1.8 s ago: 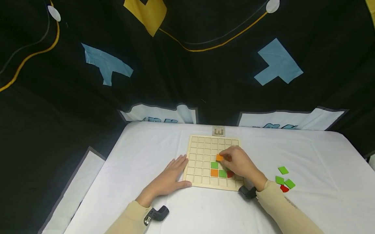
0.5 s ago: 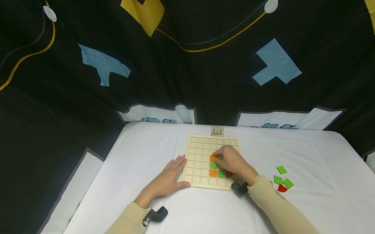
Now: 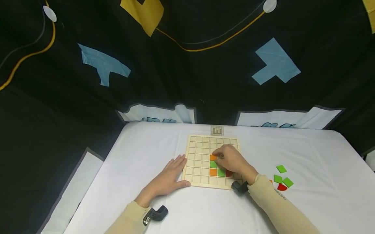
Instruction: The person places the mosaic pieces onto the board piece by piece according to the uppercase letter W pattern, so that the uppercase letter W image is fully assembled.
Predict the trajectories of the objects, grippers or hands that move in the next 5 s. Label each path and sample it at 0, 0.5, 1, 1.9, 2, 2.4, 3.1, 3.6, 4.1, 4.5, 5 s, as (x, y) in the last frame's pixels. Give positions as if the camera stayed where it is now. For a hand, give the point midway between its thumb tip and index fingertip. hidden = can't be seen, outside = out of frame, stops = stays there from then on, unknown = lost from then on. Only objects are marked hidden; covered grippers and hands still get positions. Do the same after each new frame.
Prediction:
green square tile: (281, 169) (281, 169) (281, 169) (281, 169) (281, 169) (281, 169) (281, 169) (281, 169) (279, 167) (278, 164) (269, 159)
right hand: (209, 157) (213, 155) (231, 155) (266, 164) (269, 164) (275, 166) (276, 168) (277, 168) (275, 167) (275, 165) (266, 160)

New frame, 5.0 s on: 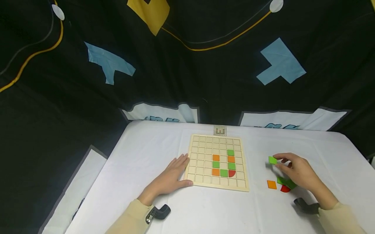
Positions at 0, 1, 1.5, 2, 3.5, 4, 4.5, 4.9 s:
green square tile: (273, 160) (238, 163) (226, 164) (217, 167) (208, 171) stops
right hand: (269, 161) (234, 163) (223, 164) (213, 167) (204, 171) (204, 171) (205, 171) (218, 169)

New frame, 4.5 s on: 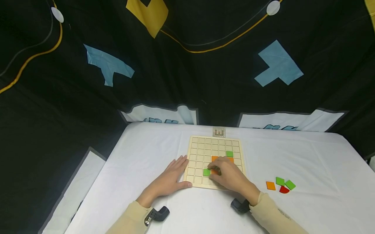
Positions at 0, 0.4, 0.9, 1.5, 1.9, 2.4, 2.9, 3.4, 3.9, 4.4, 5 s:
right hand: (204, 172) (217, 170) (243, 174) (265, 186) (274, 190) stops

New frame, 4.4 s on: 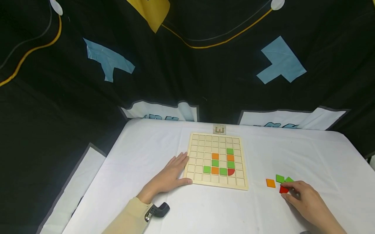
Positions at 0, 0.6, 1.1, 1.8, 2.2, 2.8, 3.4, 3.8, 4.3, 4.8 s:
red quarter-circle tile: (284, 190) (283, 190) (267, 184) (239, 176) (224, 173) (210, 171) (200, 169) stops
right hand: (276, 190) (275, 190) (257, 184) (231, 176) (216, 174) (202, 171) (193, 169) stops

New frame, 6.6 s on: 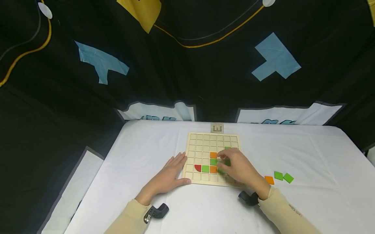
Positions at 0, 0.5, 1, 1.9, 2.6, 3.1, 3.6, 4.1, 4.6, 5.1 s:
green square tile: (288, 178) (288, 178) (288, 178) (288, 178) (288, 178) (288, 174) (275, 169) (258, 166) (243, 164) (231, 162)
right hand: (212, 160) (242, 160) (264, 163) (282, 177) (284, 178) (284, 174) (270, 169) (254, 167) (238, 165) (226, 162)

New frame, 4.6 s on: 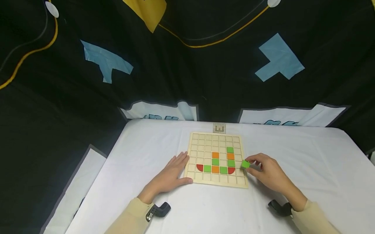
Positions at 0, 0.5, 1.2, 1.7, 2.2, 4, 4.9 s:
green square tile: (246, 164) (233, 161) (216, 159) (208, 159) (204, 160) (200, 161) (200, 160)
right hand: (240, 165) (228, 162) (212, 159) (204, 159) (199, 159) (197, 159) (219, 158)

